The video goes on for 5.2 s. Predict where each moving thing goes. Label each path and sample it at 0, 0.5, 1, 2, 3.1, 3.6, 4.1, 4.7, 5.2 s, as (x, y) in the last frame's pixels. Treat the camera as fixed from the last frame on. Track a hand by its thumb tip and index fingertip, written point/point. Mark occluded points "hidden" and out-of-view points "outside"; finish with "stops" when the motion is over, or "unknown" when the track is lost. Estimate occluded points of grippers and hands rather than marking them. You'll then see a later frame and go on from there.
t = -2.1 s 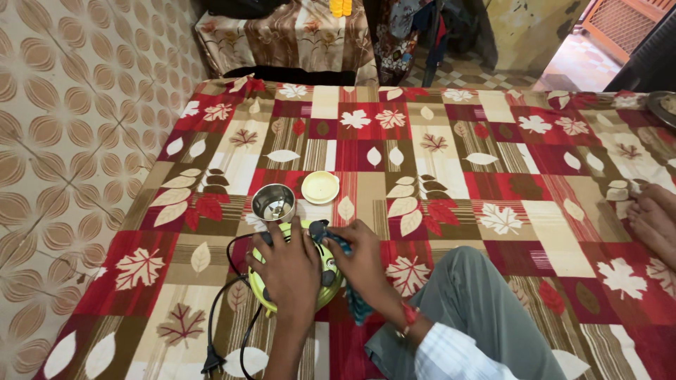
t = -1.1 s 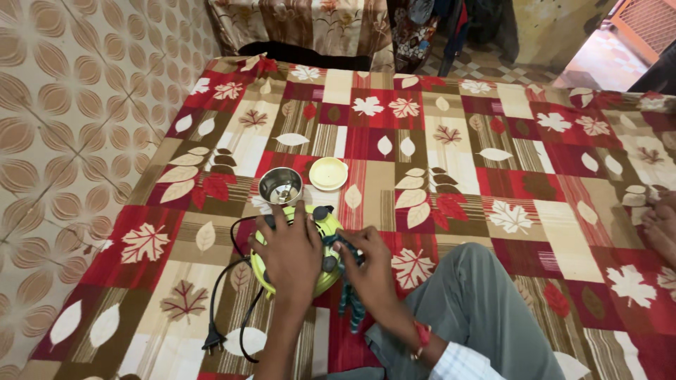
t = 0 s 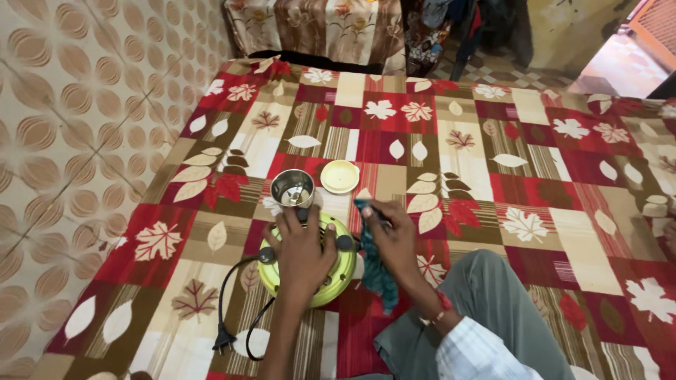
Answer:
dark grey and green mixer base: (309, 262) (312, 266) (315, 265) (309, 266) (307, 262) (313, 267) (312, 258) (278, 277) (363, 253)
teal striped cloth: (376, 264) (355, 240) (336, 221) (356, 242) (361, 282) (357, 279) (361, 297) (336, 295) (412, 251)
left hand: (328, 230)/(313, 206) (324, 225)/(306, 201) (316, 232)/(292, 210) (313, 226)/(301, 209) (323, 231)/(320, 211) (317, 242)/(292, 213) (325, 221)/(287, 208) (209, 239)/(221, 256) (308, 248)/(320, 241)
right hand: (367, 211)/(366, 204) (346, 238)/(342, 223) (330, 219)/(328, 205) (333, 225)/(335, 212) (343, 251)/(344, 237) (356, 253)/(355, 241) (366, 263)/(364, 253) (349, 275)/(339, 274) (410, 240)/(412, 235)

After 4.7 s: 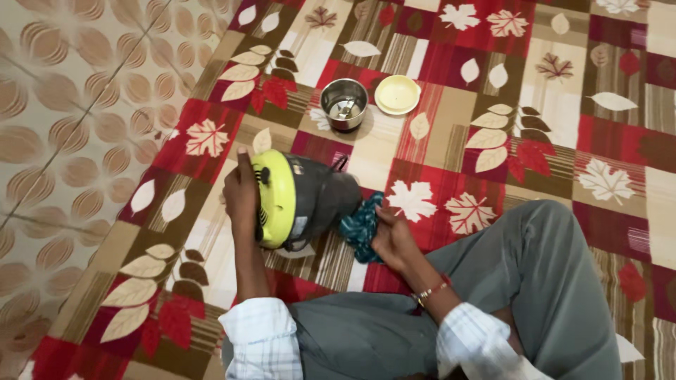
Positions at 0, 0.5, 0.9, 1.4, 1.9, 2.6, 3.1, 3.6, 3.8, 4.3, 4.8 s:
dark grey and green mixer base: (303, 201) (396, 191) (394, 184) (387, 199) stops
teal striped cloth: (362, 227) (452, 197) (429, 206) (447, 211) (320, 206) (339, 225) (289, 180) (348, 228) (343, 230) (330, 236) (233, 211)
black power cord with plug: (306, 216) (306, 216) (306, 216) (292, 209) (287, 203) (273, 226) (209, 237) (210, 222) (202, 225) (167, 245) (130, 285)
left hand: (242, 151)/(253, 170) (340, 175)/(354, 170) (354, 185)/(361, 170) (304, 209)/(320, 198) (294, 178)/(294, 176) (298, 189)/(289, 190) (277, 184)/(281, 198) (273, 185)/(263, 205) (268, 184)/(261, 198) (235, 184)/(229, 205) (219, 181)/(218, 203)
right hand: (379, 209)/(368, 207) (453, 184)/(457, 179) (424, 207)/(427, 189) (448, 205)/(448, 193) (323, 188)/(314, 180) (339, 229)/(341, 226) (293, 188)/(289, 178) (374, 255)/(360, 232) (363, 252)/(347, 225) (350, 250)/(338, 229) (245, 223)/(238, 208)

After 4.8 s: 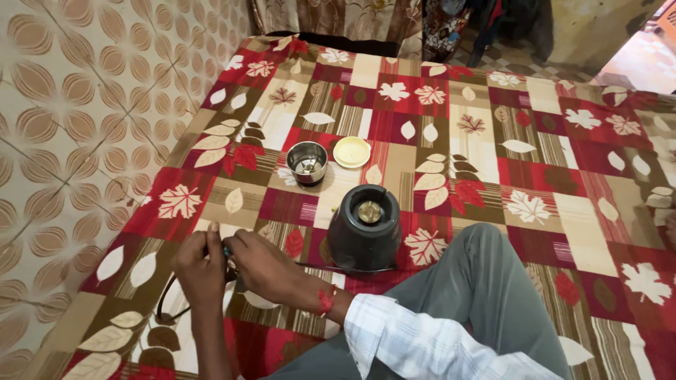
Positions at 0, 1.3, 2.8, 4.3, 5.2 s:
teal striped cloth: (228, 254) (244, 211) (246, 249) (203, 302) (217, 289)
black power cord with plug: (201, 277) (232, 235) (167, 243) (160, 269) (200, 258)
left hand: (216, 226)/(213, 248) (214, 296)/(203, 311) (81, 277)/(91, 272) (61, 308)/(82, 308) (143, 281)/(164, 271)
right hand: (240, 265)/(233, 252) (251, 216)/(242, 205) (257, 256)/(252, 243) (208, 310)/(215, 300) (222, 292)/(229, 288)

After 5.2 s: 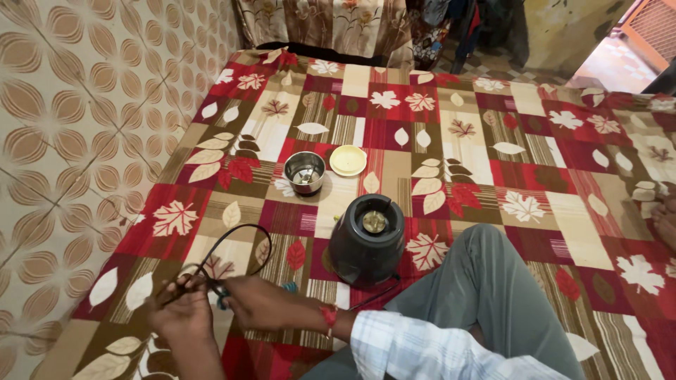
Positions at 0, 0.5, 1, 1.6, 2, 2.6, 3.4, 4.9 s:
teal striped cloth: (224, 300) (228, 291) (228, 303) (206, 308) (240, 293) (305, 315) (241, 324) (270, 315)
black power cord with plug: (203, 270) (213, 268) (200, 266) (160, 283) (150, 298) (155, 300) (152, 305) (169, 321)
left hand: (144, 297)/(166, 285) (200, 272)/(212, 275) (197, 263)/(207, 264) (141, 275)/(156, 273) (125, 286)/(131, 286) (90, 298)/(116, 298) (94, 293)/(117, 296) (75, 311)/(113, 311)
right hand: (229, 303)/(236, 298) (233, 296)/(238, 290) (233, 312)/(238, 304) (206, 311)/(219, 310) (243, 294)/(246, 290) (311, 311)/(309, 306) (253, 337)/(250, 323) (286, 322)/(278, 316)

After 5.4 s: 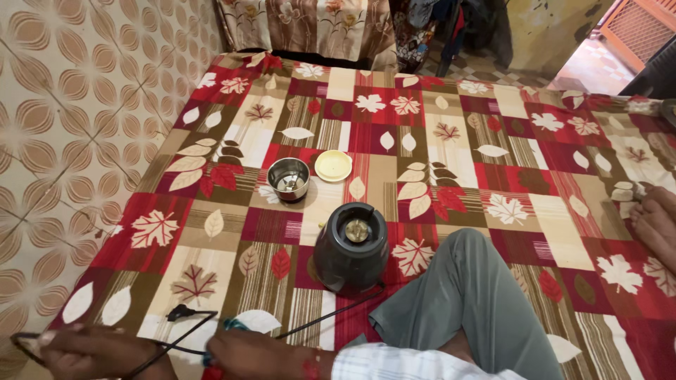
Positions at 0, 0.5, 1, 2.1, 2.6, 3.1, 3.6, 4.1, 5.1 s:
teal striped cloth: (227, 331) (242, 329) (244, 327) (143, 342) (175, 311) (312, 274) (318, 295) (292, 334) (241, 257)
black power cord with plug: (153, 342) (150, 342) (153, 339) (126, 340) (145, 321) (236, 299) (297, 277) (260, 273) (243, 270)
left hand: (47, 338)/(91, 336) (44, 340)/(84, 333) (56, 336)/(88, 330) (31, 342)/(74, 332) (106, 315)/(116, 315) (188, 306)/(201, 310) (280, 262)/(311, 272) (255, 271)/(282, 273) (261, 274)/(254, 269)
right hand: (220, 359)/(219, 356) (238, 366)/(236, 355) (237, 365)/(237, 351) (160, 353)/(163, 342) (181, 322)/(190, 314) (303, 247)/(307, 257) (328, 305)/(333, 296) (280, 301)/(276, 298) (239, 223)/(237, 232)

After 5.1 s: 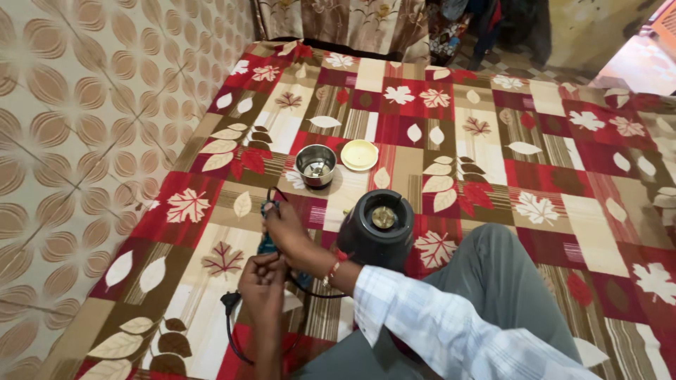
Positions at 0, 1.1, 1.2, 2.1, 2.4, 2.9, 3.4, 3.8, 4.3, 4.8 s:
teal striped cloth: (268, 241) (281, 250) (285, 235) (352, 255) (371, 255) (323, 235) (347, 284) (351, 295) (336, 275) (342, 273)
black power cord with plug: (270, 253) (274, 269) (272, 249) (363, 280) (386, 277) (358, 281) (353, 304) (339, 279) (373, 293) (371, 297)
left hand: (288, 259)/(280, 253) (269, 276)/(279, 290) (269, 258)/(276, 264) (359, 280)/(368, 294) (383, 284)/(396, 296) (373, 315)/(381, 327) (358, 316)/(372, 324) (341, 288)/(351, 297) (397, 324)/(404, 341) (391, 322)/(397, 337)
right hand: (268, 208)/(266, 217) (274, 202)/(271, 209) (278, 194)/(274, 205) (360, 211)/(350, 222) (379, 226)/(367, 234) (324, 194)/(317, 201) (347, 249)/(334, 259) (348, 272)/(331, 277) (338, 243)/(328, 248) (338, 240)/(330, 246)

